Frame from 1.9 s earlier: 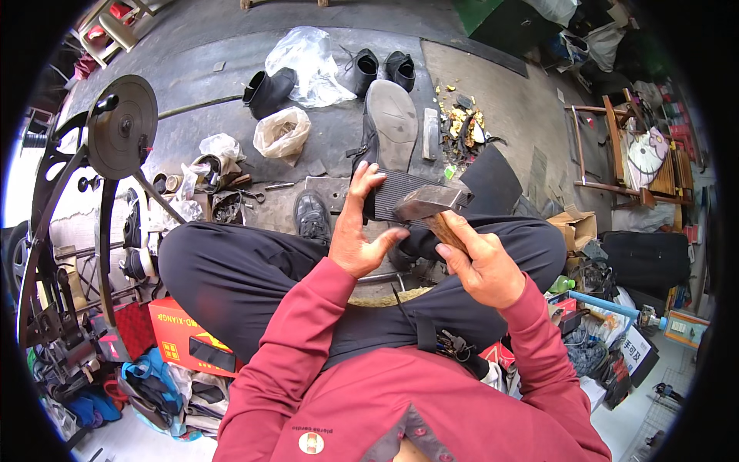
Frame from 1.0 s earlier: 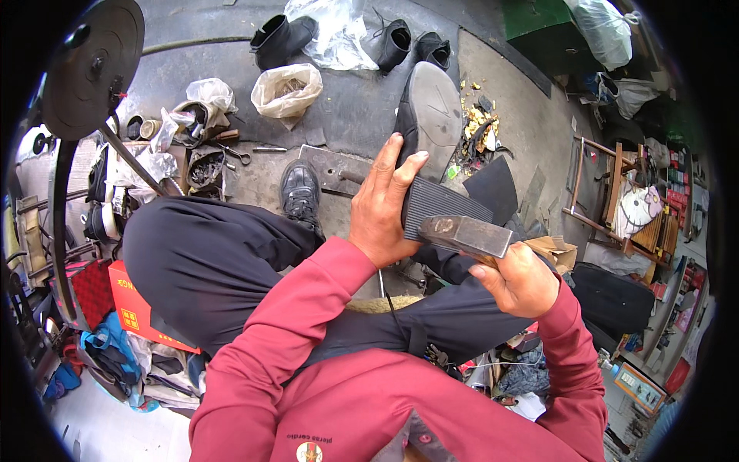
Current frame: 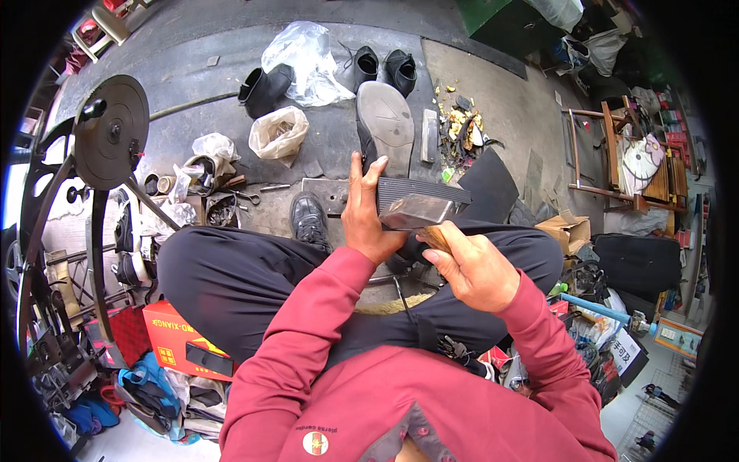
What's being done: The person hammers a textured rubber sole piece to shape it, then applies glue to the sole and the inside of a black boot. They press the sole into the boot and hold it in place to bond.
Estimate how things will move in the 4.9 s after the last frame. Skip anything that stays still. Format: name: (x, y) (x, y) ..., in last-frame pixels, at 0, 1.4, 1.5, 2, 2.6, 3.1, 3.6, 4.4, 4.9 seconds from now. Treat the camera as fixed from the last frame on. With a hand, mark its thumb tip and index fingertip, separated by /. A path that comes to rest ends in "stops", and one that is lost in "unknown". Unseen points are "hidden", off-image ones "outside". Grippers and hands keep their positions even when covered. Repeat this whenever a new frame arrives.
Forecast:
hammer with wooden handle: (425, 224) (451, 211) (419, 228) (435, 213) (483, 207) (417, 227) (419, 216) (428, 207) (448, 237)
left hand: (408, 215)/(385, 158) (409, 210)/(380, 157) (408, 210)/(381, 157) (411, 211)/(381, 157) (412, 210)/(379, 157) (405, 208)/(381, 158) (409, 213)/(377, 157) (409, 211)/(378, 154) (400, 228)/(378, 161)
right hand: (428, 251)/(428, 230) (439, 249)/(440, 226) (418, 254)/(427, 239) (432, 246)/(436, 234) (453, 238)/(457, 223) (415, 253)/(430, 242) (422, 243)/(437, 232) (429, 237)/(440, 225) (441, 200)/(441, 207)

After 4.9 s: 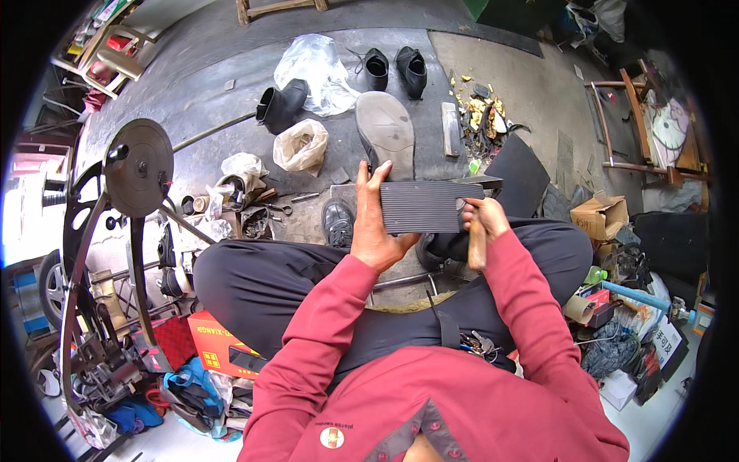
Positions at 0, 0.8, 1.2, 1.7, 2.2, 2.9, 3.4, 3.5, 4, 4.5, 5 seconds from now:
hammer with wooden handle: (477, 231) hidden hidden hidden (436, 195) stops
black boot with worn grey sole: (386, 139) (381, 151) (397, 149) (389, 144) (385, 139) (398, 160) (413, 171) (410, 171) (385, 147) (388, 145) (391, 160)
ribbed black rubber sole piece: (425, 207) (434, 196) (450, 193) (428, 208) (425, 207) (433, 225) (442, 238) (441, 238) (420, 215) (420, 195) (406, 183)
left hand: (420, 227)/(386, 163) (425, 239)/(385, 186) (428, 244)/(393, 187) (381, 232)/(388, 231) (390, 231)/(396, 251) (348, 168)/(346, 168) (348, 158)/(345, 157) (349, 159)/(345, 156) (322, 135)/(314, 127) (381, 220)/(380, 213) (372, 205)/(371, 197)
right hand: (467, 194)/(467, 201) (462, 181)/(449, 185) (507, 191)/(473, 186) (441, 211)/(431, 210) (423, 222)/(423, 222) (436, 239)/(431, 247) (442, 252)/(436, 249) (439, 252)/(434, 249) (428, 224)/(426, 224) (443, 222)/(460, 185) (436, 175)/(439, 167)

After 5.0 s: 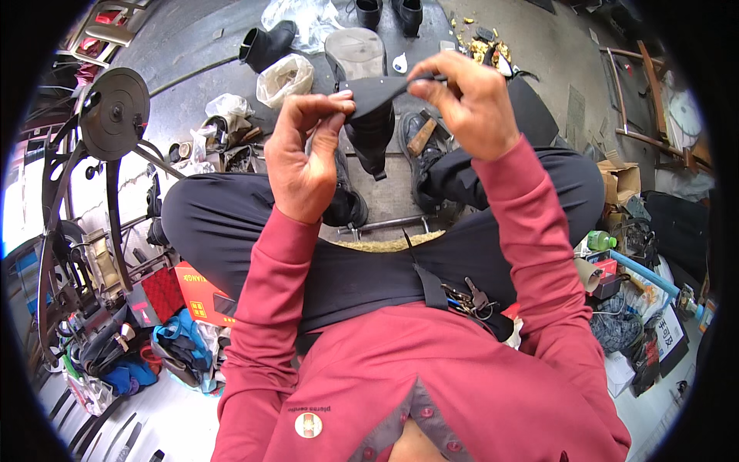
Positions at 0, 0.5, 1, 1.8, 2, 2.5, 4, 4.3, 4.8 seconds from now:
hammer with wooden handle: (424, 133) (424, 133) (424, 133) (424, 133) (424, 133) (424, 133) (424, 133) (435, 123) (434, 130)
ribbed black rubber sole piece: (376, 92) (362, 97) (400, 106) (397, 116) (396, 117) (393, 119) (387, 132) (394, 128) (398, 135)
left hand: (338, 118)/(334, 108) (332, 121)/(325, 114) (360, 135)/(361, 124) (325, 138)/(311, 119) (333, 147)/(322, 134) (373, 146)/(370, 133) (373, 157)/(376, 146) (377, 159)/(379, 146) (381, 161)/(383, 147)
right hand: (412, 84)/(417, 77) (395, 82)/(397, 69) (430, 124)/(409, 133) (403, 136)/(396, 138) (403, 135)/(392, 135) (398, 143)/(388, 138) (423, 164)/(408, 148) (423, 128)/(433, 128) (427, 135)/(430, 146)

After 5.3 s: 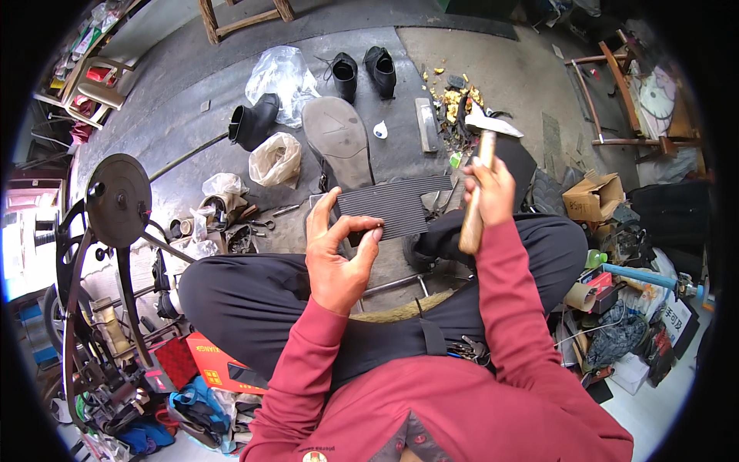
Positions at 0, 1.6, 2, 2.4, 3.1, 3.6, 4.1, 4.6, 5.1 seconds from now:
hammer with wooden handle: (484, 162) (430, 233) (431, 235) (432, 230) (434, 211) (418, 231) (433, 218) (426, 227) (427, 215)
black boot with worn grey sole: (338, 144) (341, 143) (342, 141) (341, 142) (343, 141) (344, 141) (351, 137) (344, 141) (345, 140)
left hand: (375, 236)/(375, 225) (380, 228)/(378, 214) (378, 228)/(375, 212) (390, 234)/(372, 196) (394, 236)/(369, 192) (392, 235)/(366, 191) (398, 212)/(349, 162) (392, 208)/(350, 175) (393, 207)/(352, 173)
right hand: (475, 161)/(477, 154) (444, 263)/(439, 206) (442, 265)/(433, 213) (446, 265)/(436, 211) (436, 254)/(433, 191) (434, 262)/(421, 205) (445, 253)/(436, 198) (443, 262)/(429, 208) (439, 259)/(433, 202)

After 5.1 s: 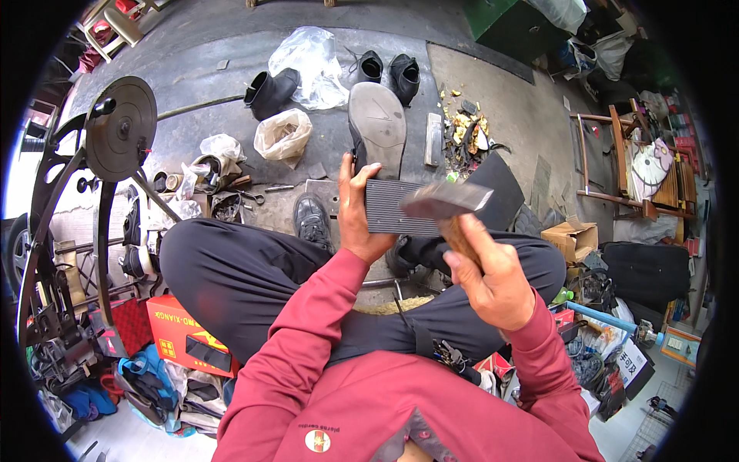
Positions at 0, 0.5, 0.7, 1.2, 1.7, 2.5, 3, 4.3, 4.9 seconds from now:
hammer with wooden handle: (451, 217) (463, 215) (441, 227) (460, 203) (440, 217) (433, 231) (438, 221) (451, 205) (484, 208)
right hand: (451, 259)/(458, 206) (443, 251)/(444, 219) (443, 257)/(439, 231) (451, 245)/(448, 218) (436, 249)/(438, 228) (434, 253)/(437, 235) (437, 249)/(442, 233) (445, 241)/(452, 224) (478, 207)/(474, 209)

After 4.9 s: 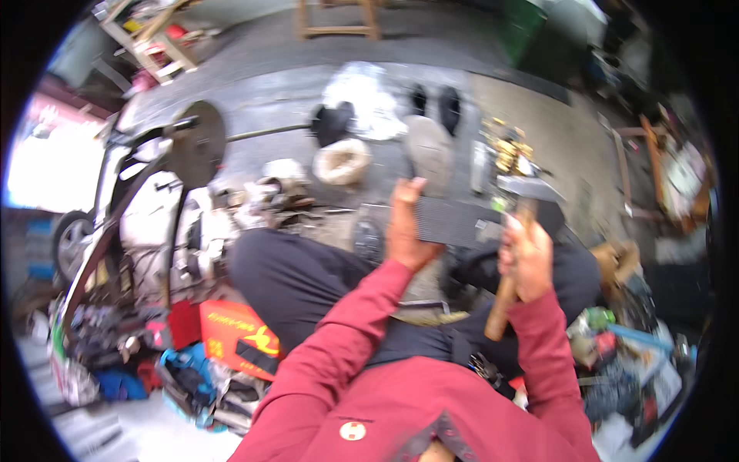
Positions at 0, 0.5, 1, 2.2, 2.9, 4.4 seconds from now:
hammer with wooden handle: (521, 225) (489, 261) (475, 255) (482, 221) (464, 248) (517, 249)
ribbed black rubber sole piece: (453, 222) (458, 218) (455, 219) (452, 225) (455, 219) (471, 223)
thin metal nail punch: hidden hidden hidden (340, 223) (338, 200) (405, 184)
left hand: (443, 229)/(419, 181) (451, 234)/(409, 178) (448, 238)/(408, 181) (342, 225)/(339, 218) (337, 187)/(342, 176) (427, 186)/(430, 184)
right hand: (515, 224)/(512, 227) (507, 227)/(485, 229) (474, 222)/(465, 225) (462, 244)/(467, 233) (451, 236)/(449, 233) (508, 240)/(504, 232)

